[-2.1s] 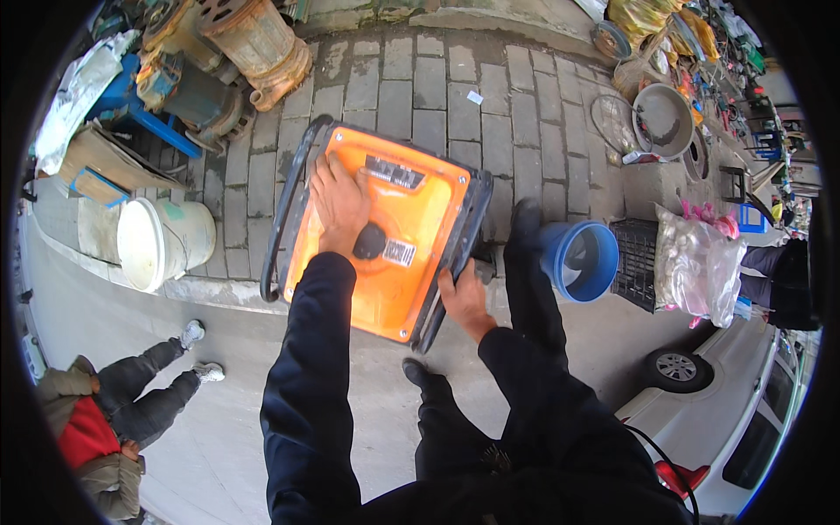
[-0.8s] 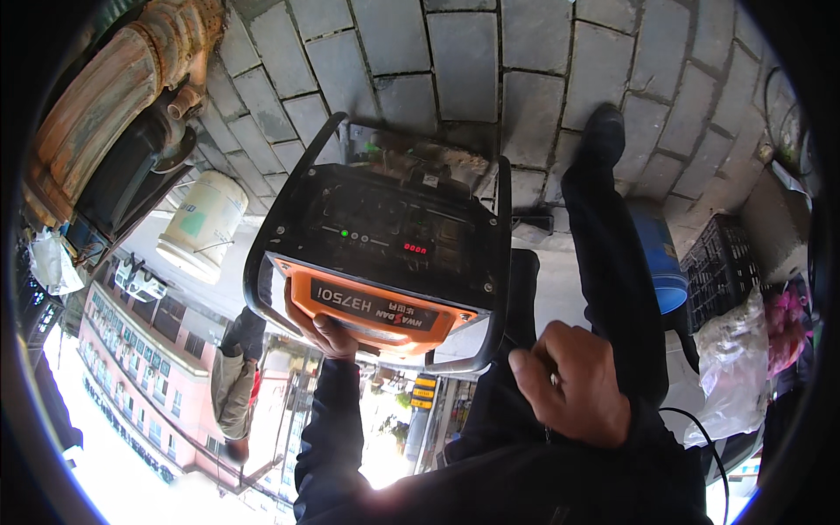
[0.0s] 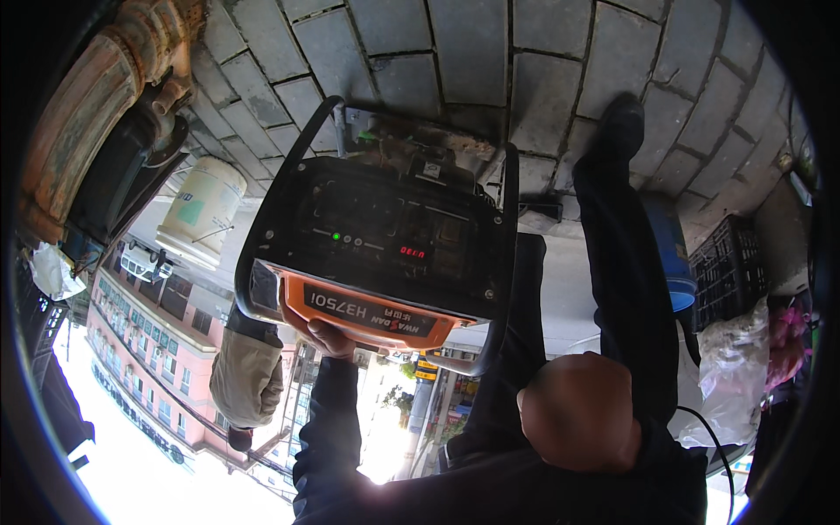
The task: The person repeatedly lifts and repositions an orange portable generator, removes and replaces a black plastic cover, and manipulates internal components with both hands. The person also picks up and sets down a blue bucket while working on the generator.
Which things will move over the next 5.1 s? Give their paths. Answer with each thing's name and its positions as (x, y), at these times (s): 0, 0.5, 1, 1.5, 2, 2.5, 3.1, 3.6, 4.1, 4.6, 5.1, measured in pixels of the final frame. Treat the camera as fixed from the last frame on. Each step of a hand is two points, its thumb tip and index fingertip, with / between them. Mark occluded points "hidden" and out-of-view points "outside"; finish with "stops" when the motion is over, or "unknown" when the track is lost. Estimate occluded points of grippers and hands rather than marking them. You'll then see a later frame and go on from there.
right hand: (518, 395)/(559, 411) (519, 400)/(572, 418) (515, 403)/(563, 418) (515, 404)/(564, 417) (517, 400)/(565, 414) (517, 395)/(561, 411) (511, 392)/(555, 411) (499, 366)/(524, 377) (482, 295)/(499, 264) (491, 275)/(502, 248) (508, 303)/(510, 283)

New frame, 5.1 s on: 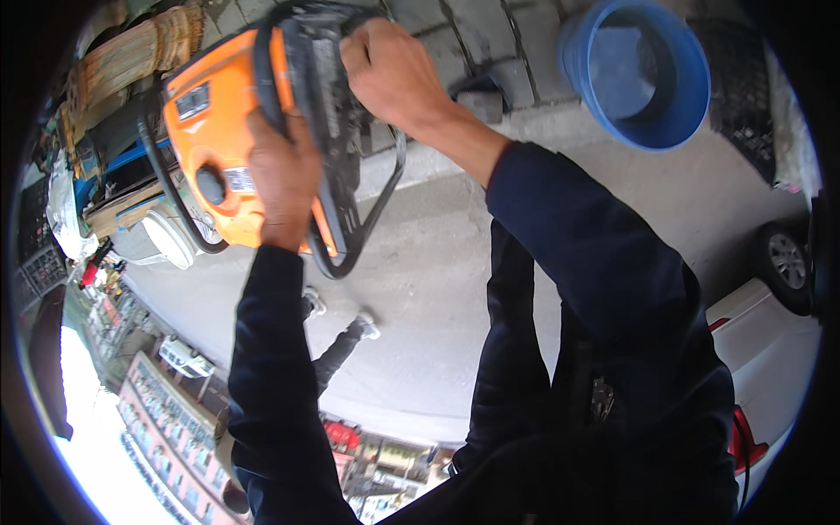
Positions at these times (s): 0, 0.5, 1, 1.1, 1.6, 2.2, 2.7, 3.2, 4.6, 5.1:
black starter cord handle: hidden (364, 129) (364, 129) (364, 129) (364, 129) (364, 129) (391, 138) (403, 196) (380, 152) hidden
left hand: (294, 113)/(271, 115) (250, 108)/(242, 119) (250, 101)/(247, 117) (258, 100)/(255, 117) (288, 90)/(271, 106) (292, 99)/(272, 111) (309, 108)/(282, 114) (328, 93)/(303, 87) (319, 96)/(296, 94) (335, 92)/(308, 96)
right hand: (351, 46)/(364, 47) (434, 194)/(430, 195) (369, 197)/(364, 185) (344, 201)/(334, 186) (341, 200)/(333, 190) (348, 159)/(347, 154) (372, 141)/(382, 128) (403, 169)/(399, 185) (374, 173)/(370, 149) (355, 169)/(362, 139)

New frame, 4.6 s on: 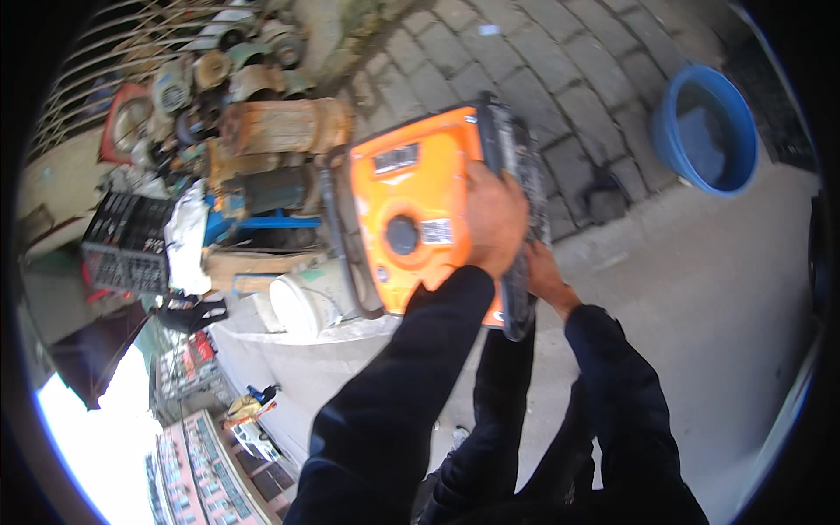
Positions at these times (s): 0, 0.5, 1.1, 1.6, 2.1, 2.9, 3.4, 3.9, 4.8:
black starter cord handle: (529, 249) hidden hidden hidden hidden hidden (566, 277) (530, 230) (533, 220)
left hand: (506, 174)/(486, 172) (516, 174)/(495, 174) (520, 169)/(502, 168) (513, 171)/(490, 168) (502, 170)/(478, 170) (486, 147)/(460, 149) (492, 155)/(465, 155) (497, 158)/(475, 161) (495, 166)/(480, 175)
right hand: (522, 270)/(520, 247) (510, 261)/(514, 236) (525, 261)/(526, 239) (544, 217)/(534, 227) (534, 204)/(528, 219) unknown

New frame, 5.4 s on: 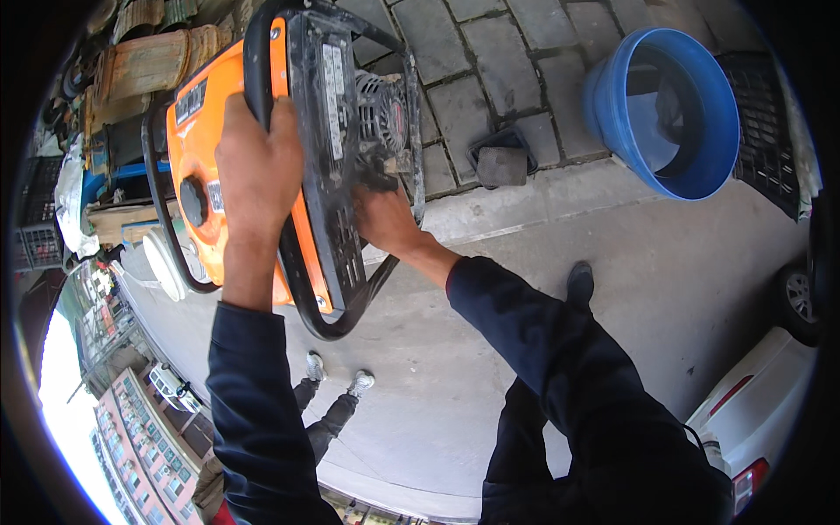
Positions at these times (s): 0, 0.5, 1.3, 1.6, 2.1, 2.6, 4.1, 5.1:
left hand: (283, 99)/(265, 116) (304, 274)/(291, 256) (280, 273)/(269, 262) (273, 276)/(258, 264) (270, 278)/(254, 267) (261, 279)/(247, 266) (257, 282)/(241, 267) (267, 280)/(246, 265)
right hand: (355, 211)/(353, 202) (346, 195)/(352, 190) (331, 200)/(339, 196) (318, 204)/(339, 199) stops

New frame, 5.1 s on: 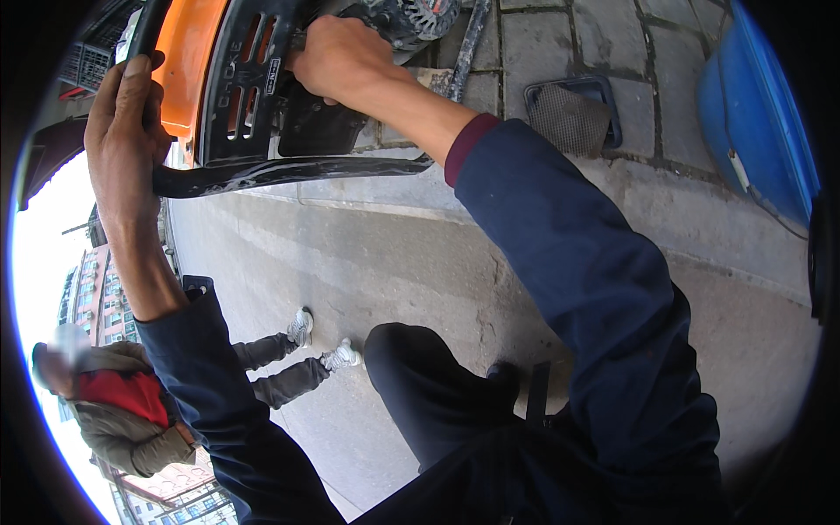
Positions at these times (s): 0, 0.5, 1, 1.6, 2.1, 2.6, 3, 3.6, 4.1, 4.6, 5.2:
left hand: (139, 62)/(153, 63) (142, 61)/(163, 65) (98, 115)/(112, 94) (358, 152)/(353, 141) (321, 134)/(338, 115) (329, 130)/(338, 123) (334, 126)/(338, 122) (332, 126)/(356, 114) (329, 127)/(355, 113) (330, 126)/(355, 114) (326, 131)/(356, 115)
right hand: (292, 57)/(318, 67) (320, 59)/(364, 62) (82, 95)/(114, 81) (147, 34)/(154, 27) (134, 18)/(141, 18) (116, 25)/(121, 23) (113, 25)/(114, 24) (110, 31)/(112, 27) (107, 30)/(111, 25) (108, 28)/(112, 24) (113, 32)/(118, 27)

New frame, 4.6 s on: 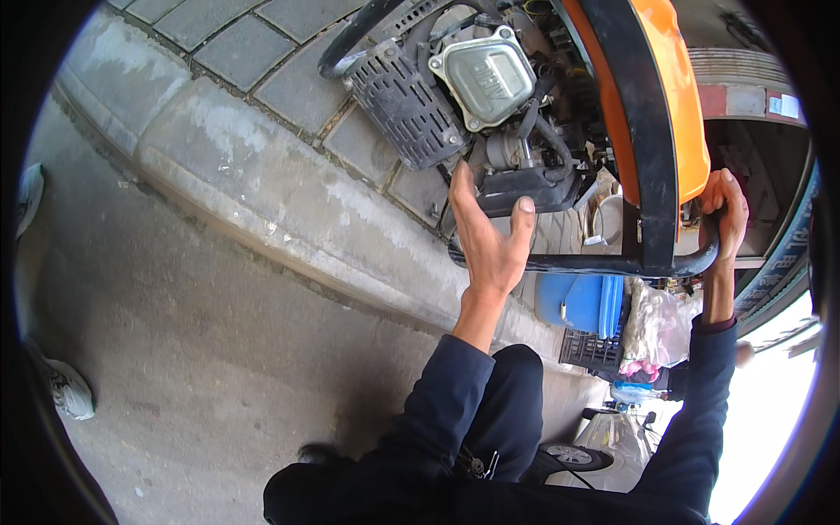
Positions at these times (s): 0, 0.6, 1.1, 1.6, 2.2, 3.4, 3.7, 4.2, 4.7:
left hand: (531, 203)/(462, 167) (526, 202)/(459, 167) (520, 201)/(457, 168) (513, 204)/(458, 169) (513, 203)/(460, 168) (524, 202)/(476, 163) (549, 210)/(507, 159) (555, 214)/(511, 166) (581, 212)/(521, 162)

